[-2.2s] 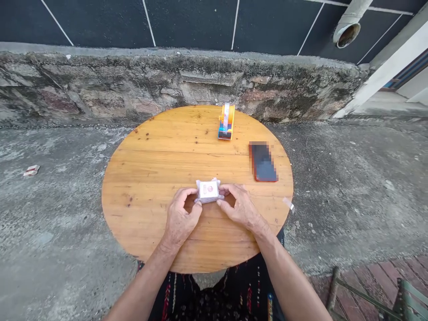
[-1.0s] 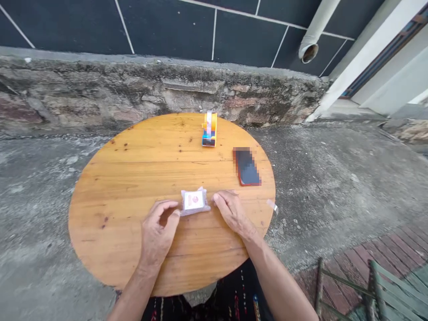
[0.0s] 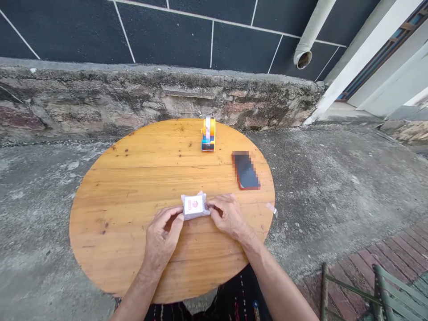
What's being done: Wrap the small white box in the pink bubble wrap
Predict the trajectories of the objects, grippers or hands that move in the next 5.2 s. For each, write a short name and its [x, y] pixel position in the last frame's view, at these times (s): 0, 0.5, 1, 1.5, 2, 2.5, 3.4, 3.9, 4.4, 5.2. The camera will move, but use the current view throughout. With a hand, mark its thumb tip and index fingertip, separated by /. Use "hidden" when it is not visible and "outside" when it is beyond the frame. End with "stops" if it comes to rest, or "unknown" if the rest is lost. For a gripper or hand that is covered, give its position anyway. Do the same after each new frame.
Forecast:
smartphone in red case: [246, 170] [246, 170] [246, 170] [244, 171] [248, 178] [249, 236] [245, 242] [245, 241] [244, 239] [243, 227]
left hand: [182, 215]/[184, 211] [183, 215]/[186, 211] [182, 214]/[185, 209] [182, 215]/[184, 211] [177, 227]/[172, 213] [233, 219]/[255, 220] [226, 222]/[245, 218] [226, 222]/[245, 219] [225, 221]/[247, 224] [223, 212]/[246, 210]
right hand: [212, 209]/[206, 209] [210, 210]/[202, 210] [216, 202]/[211, 201] [237, 185]/[253, 170] [249, 190]/[260, 174] [254, 266]/[265, 235] [267, 258]/[269, 225] [275, 255]/[264, 234] [276, 265]/[256, 260] [269, 260]/[255, 245]

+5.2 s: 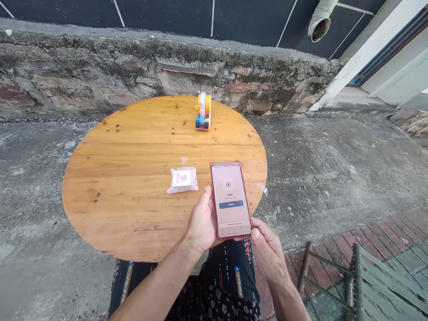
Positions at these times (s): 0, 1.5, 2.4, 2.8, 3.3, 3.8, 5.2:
smartphone in red case: [230, 201] [230, 198] [240, 182] [238, 179] [239, 175] [246, 161] [245, 154]
left hand: [212, 186]/[235, 186] [210, 188]/[233, 189] [203, 210]/[215, 202] [205, 213]/[213, 202] [207, 217]/[217, 206] [210, 220]/[221, 212] [214, 225]/[224, 220]
right hand: [253, 230]/[241, 218] [251, 225]/[242, 214] [257, 207]/[250, 199] [255, 202]/[248, 194] [254, 198]/[249, 189] [258, 169]/[253, 170] [261, 178]/[262, 171]

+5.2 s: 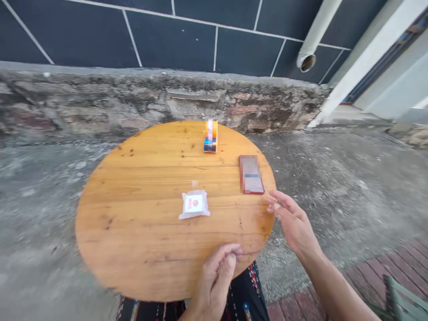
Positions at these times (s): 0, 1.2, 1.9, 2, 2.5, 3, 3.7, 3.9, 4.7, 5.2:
left hand: [228, 255]/[237, 248] [185, 214]/[187, 201] [188, 210]/[190, 201] [188, 210]/[190, 201] [189, 209]/[191, 201] [189, 208]/[190, 200] [185, 209]/[186, 200] [188, 211]/[188, 198] [189, 209]/[182, 192] [190, 211]/[182, 186]
right hand: [271, 201]/[271, 192] [193, 178]/[195, 181] [193, 185]/[195, 188] [193, 187]/[195, 190] [194, 190]/[193, 194] [203, 195]/[197, 199] [210, 184]/[207, 189] [204, 189]/[199, 191] [210, 179]/[207, 175] [205, 208]/[200, 188]

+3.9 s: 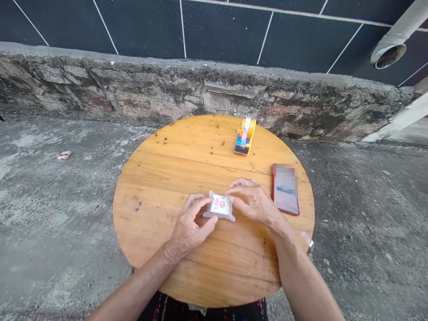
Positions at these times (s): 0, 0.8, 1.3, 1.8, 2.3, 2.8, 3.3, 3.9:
left hand: [212, 214]/[214, 201] [212, 213]/[209, 193] [213, 215]/[209, 187] [211, 221]/[208, 192] [205, 220]/[208, 198] [204, 217]/[210, 214] [208, 216]/[211, 217] [202, 215]/[210, 218]
right hand: [232, 197]/[227, 197] [242, 187]/[237, 181] [228, 216]/[227, 192] [229, 222]/[233, 193] [232, 223]/[232, 198] [233, 217]/[230, 220] [231, 214]/[231, 219] [239, 212]/[233, 213]

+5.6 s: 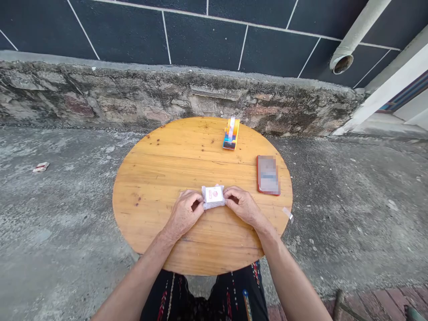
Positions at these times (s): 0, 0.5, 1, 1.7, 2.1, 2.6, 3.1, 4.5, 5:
right hand: [226, 200]/[224, 203] [224, 203]/[222, 199] [222, 204]/[222, 203] [225, 202]/[222, 202] [226, 202]/[223, 200] [225, 200]/[223, 203] [228, 200]/[226, 196] [214, 183]/[213, 187] [215, 177]/[214, 180]

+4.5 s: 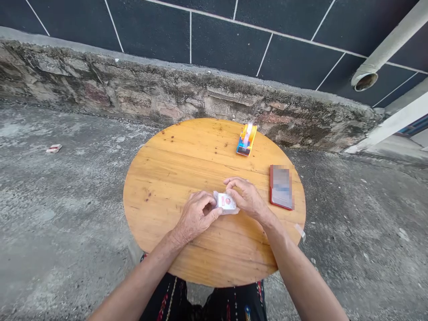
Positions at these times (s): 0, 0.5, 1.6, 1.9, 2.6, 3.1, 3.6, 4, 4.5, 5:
small white box with red logo: [226, 202] [227, 203] [225, 205] [225, 209] stops
left hand: [220, 209]/[216, 208] [220, 209]/[216, 209] [218, 211]/[219, 194] [217, 213]/[219, 200] [211, 221]/[217, 211] [212, 221]/[216, 218] [215, 219]/[215, 219] [218, 180]/[215, 178] [220, 178]/[221, 177] [225, 180]/[216, 186]
right hand: [229, 189]/[228, 193] [229, 183]/[228, 185] [241, 169]/[240, 172] [239, 165]/[237, 169] [240, 159]/[240, 163] [245, 162]/[246, 168] [245, 184]/[244, 190] [228, 181]/[235, 181] [251, 182]/[249, 187] [248, 181]/[252, 192]

